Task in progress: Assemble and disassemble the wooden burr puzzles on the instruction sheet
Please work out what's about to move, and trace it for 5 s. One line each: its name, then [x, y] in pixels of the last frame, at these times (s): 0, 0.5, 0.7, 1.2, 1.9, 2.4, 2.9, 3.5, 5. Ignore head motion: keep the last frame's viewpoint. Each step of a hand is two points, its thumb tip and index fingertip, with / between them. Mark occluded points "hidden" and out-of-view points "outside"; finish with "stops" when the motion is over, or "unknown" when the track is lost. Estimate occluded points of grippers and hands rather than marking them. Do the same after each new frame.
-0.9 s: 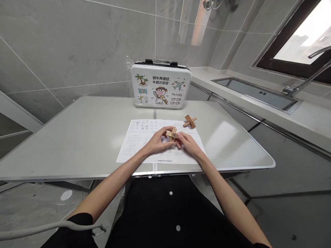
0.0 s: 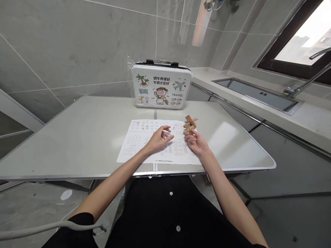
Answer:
brown wooden cross puzzle: [191, 121] [191, 121] [191, 121] [191, 121] [191, 121] [191, 121] [191, 121] [192, 122] [164, 132]
left hand: [174, 136]/[172, 128] [174, 137]/[173, 131] [174, 137]/[174, 137] [173, 138]/[174, 139] [173, 139]/[174, 139] [176, 142]/[177, 142] [176, 142]/[177, 142] [176, 142]/[177, 143] [167, 143]/[165, 123]
right hand: [189, 129]/[189, 131] [184, 129]/[184, 136] [174, 137]/[177, 141] [173, 138]/[175, 143] [174, 138]/[176, 143] [177, 139]/[179, 144] [177, 139]/[178, 144] [193, 122]/[195, 123] [170, 133]/[169, 132]

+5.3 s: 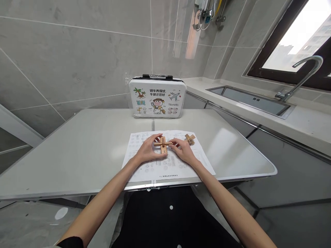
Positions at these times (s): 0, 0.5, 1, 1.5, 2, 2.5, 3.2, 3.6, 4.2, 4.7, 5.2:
brown wooden cross puzzle: [163, 145] [164, 145] [165, 148] [164, 147] [165, 149] [164, 147] [165, 146] [170, 141] [170, 140] [168, 146] [171, 147]
flat brown slotted wooden piece: hidden hidden hidden hidden hidden hidden [152, 135] [146, 137] [143, 138] stops
left hand: [166, 155]/[164, 134] [167, 155]/[165, 135] [167, 153]/[169, 140] [170, 158]/[167, 137] [171, 161]/[169, 139] [169, 154]/[164, 134] [159, 137]/[151, 128] [155, 140]/[142, 128] [155, 137]/[153, 133] [163, 144]/[162, 148] [164, 145]/[163, 149]
right hand: [169, 144]/[167, 145] [170, 146]/[168, 145] [169, 147]/[173, 150] [171, 144]/[173, 150] [170, 146]/[170, 151] [169, 145]/[169, 149] [170, 145]/[169, 148] [174, 140]/[174, 144] [175, 138]/[174, 143] [173, 143]/[169, 144] [175, 143]/[172, 143]

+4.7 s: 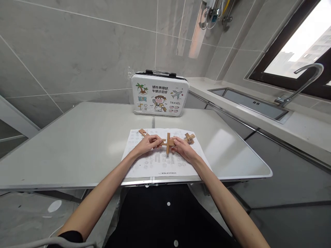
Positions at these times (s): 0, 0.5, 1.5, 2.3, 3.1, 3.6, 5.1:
brown wooden cross puzzle: [168, 143] [171, 144] [172, 144] [173, 141] [174, 139] hidden hidden
flat brown slotted wooden piece: hidden hidden hidden hidden hidden [168, 145] [164, 151]
flat brown slotted wooden piece: hidden hidden hidden hidden hidden [179, 136] [167, 147]
left hand: [163, 141]/[161, 145] [164, 142]/[163, 146] [163, 139]/[162, 144] [164, 140]/[163, 144] [164, 137]/[162, 142] [165, 140]/[162, 145] [170, 152]/[166, 140]
right hand: [174, 140]/[169, 142] [175, 141]/[172, 140] [174, 143]/[170, 140] [175, 140]/[170, 138] [177, 137]/[171, 136] [181, 133]/[176, 134] [170, 143]/[170, 147]

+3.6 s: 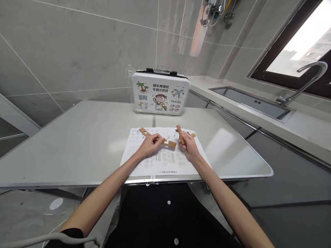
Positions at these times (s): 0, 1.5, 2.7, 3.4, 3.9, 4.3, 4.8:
flat brown slotted wooden piece: [169, 144] [165, 150] [139, 137] [143, 136] [143, 135] [142, 136] [140, 136]
flat brown slotted wooden piece: [180, 134] [168, 146] [142, 135] [145, 134] [145, 133] [145, 134] [147, 134]
left hand: [166, 139]/[163, 143] [170, 151]/[167, 139] [146, 140]/[140, 129] [151, 137]/[143, 126] [150, 135]/[143, 125] [151, 136]/[143, 125] [154, 135]/[151, 126]
right hand: [182, 132]/[177, 133] [171, 142]/[170, 146] [172, 141]/[171, 146] [172, 141]/[171, 146] [181, 136]/[182, 132] [184, 136]/[189, 135] [184, 133]/[187, 135]

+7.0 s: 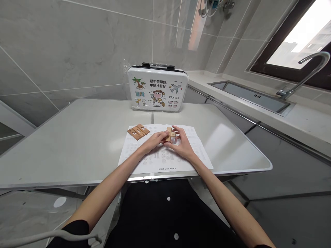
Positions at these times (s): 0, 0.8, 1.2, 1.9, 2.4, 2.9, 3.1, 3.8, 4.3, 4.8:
light wooden burr puzzle: [171, 135] [171, 138] [172, 139] [172, 136] [165, 130] [165, 130] [167, 132] [169, 136] hidden hidden
light notched wooden block: hidden hidden hidden hidden [176, 132] [172, 139] [171, 138] stops
left hand: [169, 132]/[171, 140] [172, 134]/[170, 144] [171, 134]/[169, 144] [170, 134]/[171, 141] [163, 127]/[163, 134] [164, 127]/[163, 134] [166, 128]/[167, 133] [166, 131]/[167, 131] [164, 132]/[163, 131] [165, 141]/[167, 134]
right hand: [165, 143]/[171, 128] [165, 146]/[167, 134] [165, 146]/[167, 134] [166, 143]/[169, 132] [171, 136]/[175, 131] [166, 143]/[171, 139] [166, 142]/[172, 133] [169, 141]/[169, 140] [177, 136]/[176, 136] [175, 143]/[174, 139]

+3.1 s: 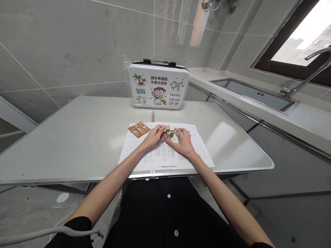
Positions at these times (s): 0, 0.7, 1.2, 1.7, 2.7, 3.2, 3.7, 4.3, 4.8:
light notched wooden block: [171, 136] [170, 136] [170, 137] [170, 137] [170, 136] [132, 138] [131, 138] [127, 138] [127, 138]
light notched wooden block: hidden hidden [165, 129] [165, 133] [171, 133] [134, 136] [133, 136] stops
light notched wooden block: hidden hidden [178, 133] [175, 136] [170, 138] [129, 140] [128, 140] [123, 140] [123, 140]
left hand: [167, 126]/[167, 131] [167, 128]/[168, 128] [164, 130]/[164, 128] [166, 138]/[168, 132] [177, 145]/[174, 134] [143, 141]/[133, 133] [141, 138]/[129, 135] [119, 120]/[120, 124] [119, 123]/[120, 125]
right hand: [167, 140]/[172, 131] [169, 138]/[169, 137] [177, 134]/[177, 133] [175, 141]/[175, 136] [180, 134]/[177, 133] [179, 135]/[175, 135] [178, 136]/[175, 136] stops

